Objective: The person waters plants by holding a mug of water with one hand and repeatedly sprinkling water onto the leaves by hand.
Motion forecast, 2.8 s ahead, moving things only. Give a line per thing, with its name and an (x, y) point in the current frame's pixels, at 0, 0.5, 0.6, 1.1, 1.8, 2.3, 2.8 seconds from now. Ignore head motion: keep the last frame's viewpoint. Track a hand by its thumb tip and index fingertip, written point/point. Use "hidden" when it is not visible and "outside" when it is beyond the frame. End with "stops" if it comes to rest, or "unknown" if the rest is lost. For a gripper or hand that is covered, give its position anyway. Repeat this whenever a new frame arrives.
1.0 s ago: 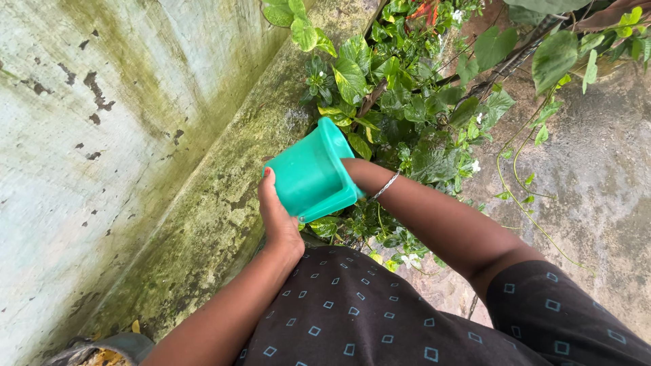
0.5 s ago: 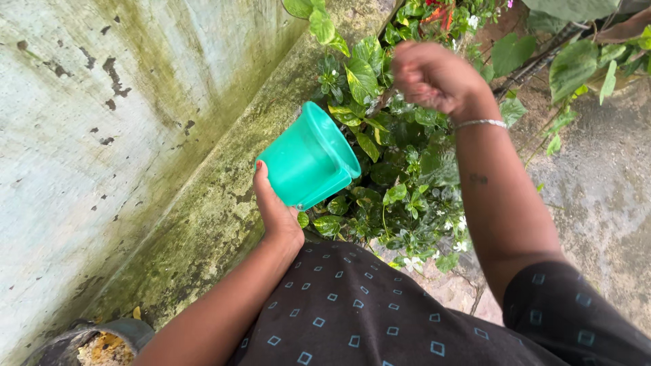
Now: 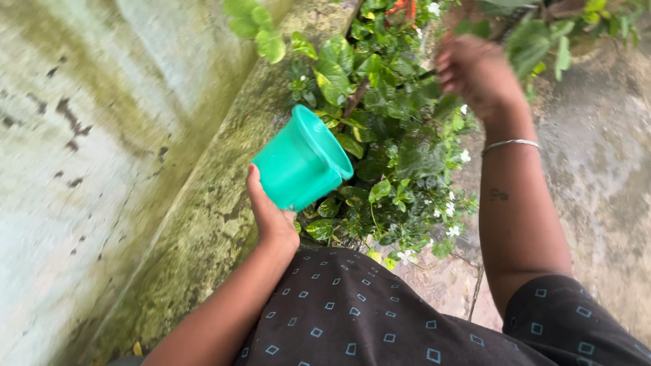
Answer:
teal plastic mug: (301, 163) (386, 77) (393, 57) (330, 31) (345, 46) (301, 91) (350, 223)
left hand: (248, 168)/(264, 163) (355, 46)/(332, 50) (357, 28)/(344, 39) (279, 24)/(306, 36) (339, 18)/outside (278, 60)/(253, 59) (353, 191)/(344, 199)
right hand: (447, 46)/(446, 60) (409, 81)/(394, 89) (407, 77)/(393, 86) (413, 8)/(414, 17) (340, 58)/(322, 64) (346, 101)/(340, 108) (370, 253)/(374, 245)

